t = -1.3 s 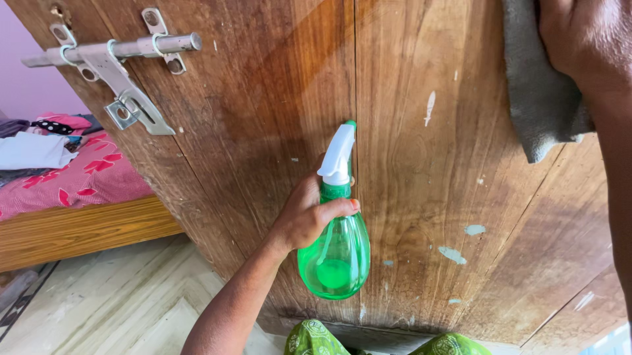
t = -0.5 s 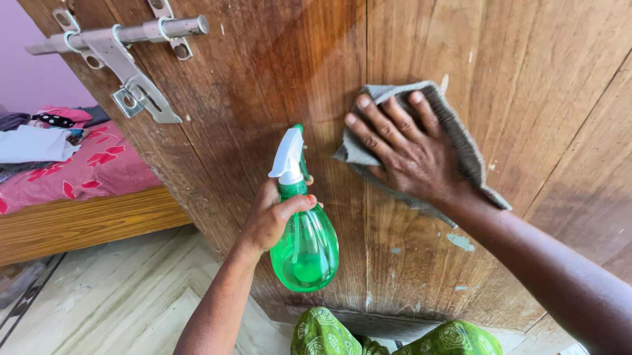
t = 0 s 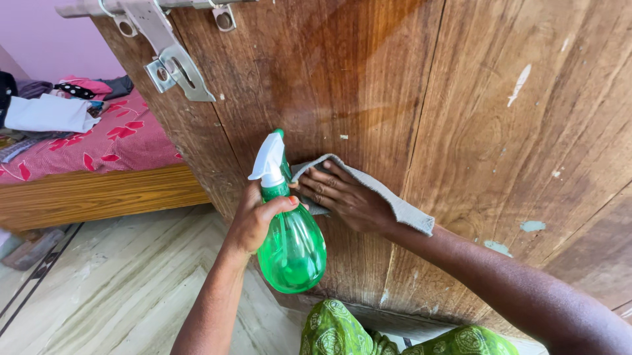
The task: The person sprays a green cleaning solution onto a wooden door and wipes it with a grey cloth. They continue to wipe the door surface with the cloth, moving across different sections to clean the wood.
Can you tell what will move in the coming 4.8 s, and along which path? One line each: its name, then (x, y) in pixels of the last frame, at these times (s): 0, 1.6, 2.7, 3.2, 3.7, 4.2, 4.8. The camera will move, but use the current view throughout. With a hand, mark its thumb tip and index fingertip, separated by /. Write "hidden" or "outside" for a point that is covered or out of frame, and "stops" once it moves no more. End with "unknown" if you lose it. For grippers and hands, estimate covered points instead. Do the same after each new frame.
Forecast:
green spray bottle: (288, 235) (383, 236) (347, 251) (312, 257) (347, 264) (434, 246) (388, 259)
grey cloth: (360, 192) outside (420, 215) (384, 140) (506, 129) outside (481, 243)
left hand: (291, 202)/(289, 177) (401, 206)/(398, 177) (359, 224)/(356, 210) (317, 233)/(312, 189) (362, 239)/(361, 202) (460, 222)/(451, 180) (408, 240)/(402, 200)
right hand: (325, 205)/(298, 182) outside (381, 229)/(358, 208) (341, 165)/(305, 121) unknown

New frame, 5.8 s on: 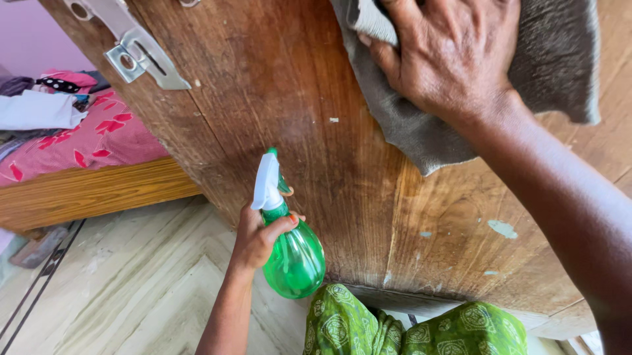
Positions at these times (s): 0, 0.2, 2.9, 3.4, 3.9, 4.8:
green spray bottle: (288, 245) (283, 243) (225, 299) hidden hidden hidden
grey cloth: (436, 93) (424, 91) (342, 115) (310, 208) (535, 101) (524, 130)

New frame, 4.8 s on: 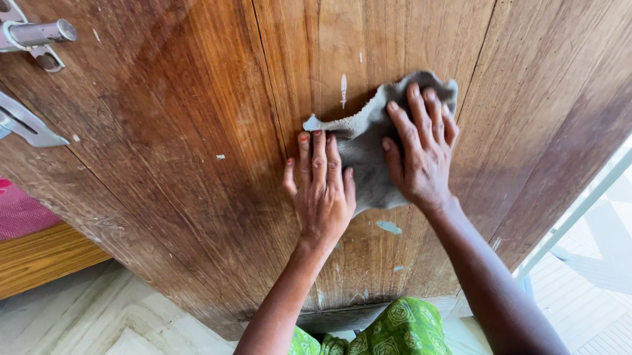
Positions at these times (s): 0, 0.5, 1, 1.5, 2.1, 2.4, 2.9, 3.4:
grey cloth: (380, 143) (360, 126) (331, 91) (296, 223) (243, 118) (244, 196) (335, 202) (387, 201)
left hand: (350, 170)/(329, 136) (361, 139)/(332, 102) (319, 38)/outside (288, 232)/(266, 216) (235, 146)/(193, 120) (242, 209)/(204, 195) (328, 212)/(302, 191) (360, 210)/(350, 188)
right hand: (387, 140)/(395, 105) (358, 134)/(364, 93) (331, 37)/(343, 5) (299, 237)/(297, 214) (249, 147)/(244, 105) (250, 209)/(243, 182) (343, 216)/(352, 190) (376, 214)/(403, 183)

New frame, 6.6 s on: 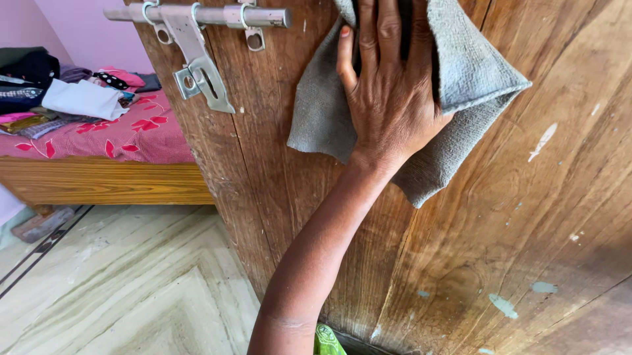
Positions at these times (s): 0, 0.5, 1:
grey cloth: (405, 104) (297, 181) (233, 199)
left hand: (479, 72)/outside (335, 177)/(277, 142) (239, 185)/(229, 178)

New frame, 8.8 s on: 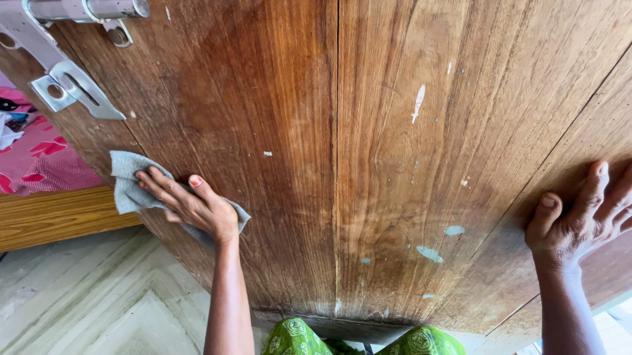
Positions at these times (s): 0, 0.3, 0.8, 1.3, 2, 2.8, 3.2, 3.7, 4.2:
grey cloth: (173, 197) (244, 193) (349, 146) (192, 143) (326, 170) (351, 179) (364, 187) (368, 175) (382, 155)
left hand: (193, 174)/(149, 164) (296, 189)/(251, 162) (400, 167)/(408, 135) (251, 132)/(210, 97) (362, 183)/(378, 151) (328, 166)/(335, 158) (348, 161)/(345, 132) (349, 164)/(341, 127) (318, 154)/(320, 123)
right hand: (554, 194)/(604, 163) (555, 193)/(606, 162) (553, 198)/(605, 163) (555, 198)/(602, 162) (556, 201)/(596, 177) (421, 127)/(421, 119) (458, 129)/(478, 117) (408, 146)/(431, 106) (325, 145)/(335, 107)

